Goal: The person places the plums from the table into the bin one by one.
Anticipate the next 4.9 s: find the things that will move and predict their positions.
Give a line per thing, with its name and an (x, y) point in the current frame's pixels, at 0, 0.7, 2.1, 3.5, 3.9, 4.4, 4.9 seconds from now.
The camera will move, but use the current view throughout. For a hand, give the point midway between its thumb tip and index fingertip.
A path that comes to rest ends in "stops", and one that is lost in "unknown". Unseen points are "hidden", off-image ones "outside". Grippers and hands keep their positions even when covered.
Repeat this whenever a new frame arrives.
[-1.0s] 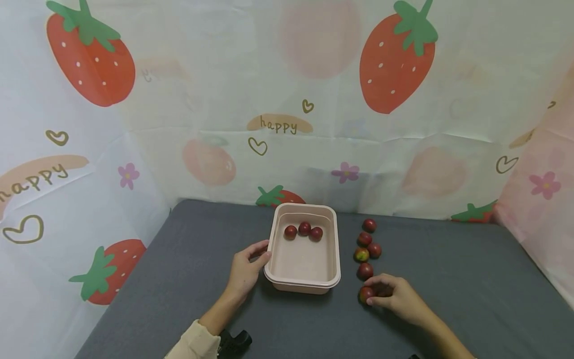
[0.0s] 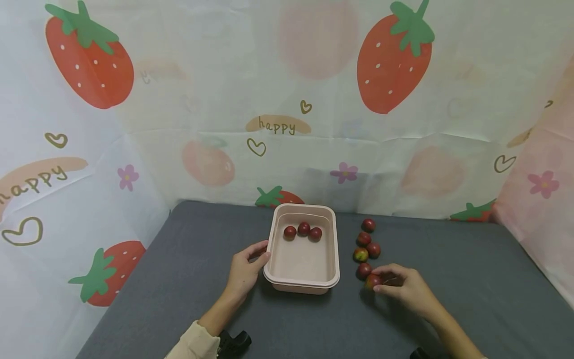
red plum with yellow patch: (373, 282) (371, 263) (342, 222) (293, 212) (288, 221) (284, 230) (284, 235)
right hand: (364, 273) (361, 254) (333, 217) (287, 209) (283, 218) (278, 227) (278, 233)

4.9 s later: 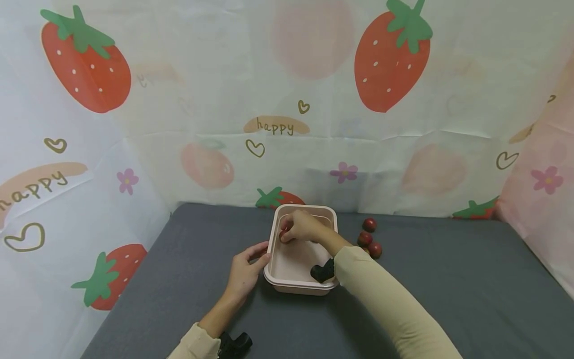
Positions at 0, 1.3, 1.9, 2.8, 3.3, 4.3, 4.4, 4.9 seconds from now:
red plum with yellow patch: (284, 235) (286, 244) (291, 246) stops
right hand: (278, 233) (277, 227) (287, 209) (324, 197) (345, 202) (361, 213) (361, 215) (359, 218)

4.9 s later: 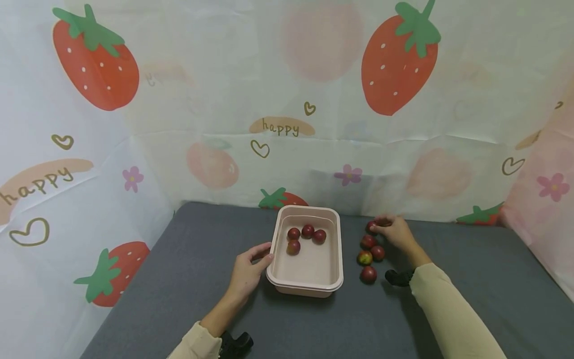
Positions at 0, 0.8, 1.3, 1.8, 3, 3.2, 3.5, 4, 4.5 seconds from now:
dark red plum: (372, 227) (372, 227) (373, 220) (370, 218) (351, 218) (344, 218) (336, 220) (325, 223) (316, 229)
right hand: (362, 221) (362, 220) (364, 215) (361, 213) (343, 212) (337, 213) (330, 215) (319, 218) (310, 223)

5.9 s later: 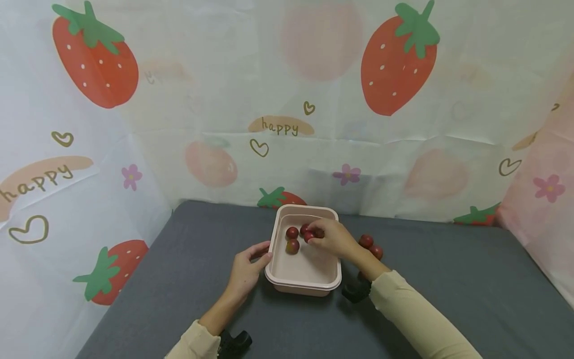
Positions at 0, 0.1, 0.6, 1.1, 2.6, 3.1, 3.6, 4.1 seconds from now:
dark red plum: (309, 236) (309, 236) (307, 251) stops
right hand: (303, 232) (302, 233) (307, 226) (338, 229) (357, 262) stops

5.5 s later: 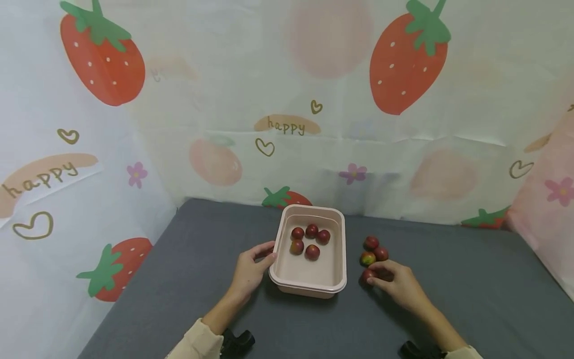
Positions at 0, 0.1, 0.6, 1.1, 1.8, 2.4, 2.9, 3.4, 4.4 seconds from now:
dark red plum: (369, 276) (370, 273) (371, 259) (366, 249) (351, 235) (339, 229) (332, 227) (327, 229) (329, 252)
right hand: (359, 266) (360, 264) (364, 252) (357, 243) (343, 230) (331, 223) (324, 222) (320, 224) (322, 227)

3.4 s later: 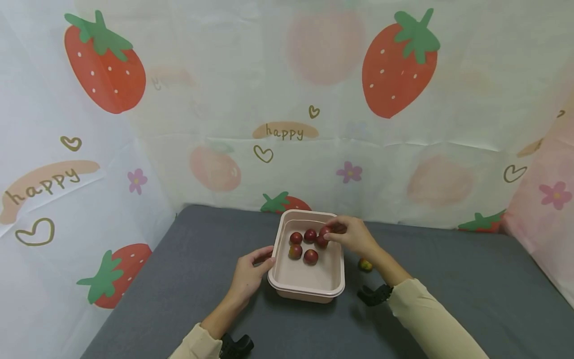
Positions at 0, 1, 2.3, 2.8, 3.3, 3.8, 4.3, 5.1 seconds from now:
dark red plum: (326, 233) (328, 256) stops
right hand: (319, 228) (320, 231) (369, 240) (370, 248) (368, 249) (368, 249) (369, 248) (373, 242)

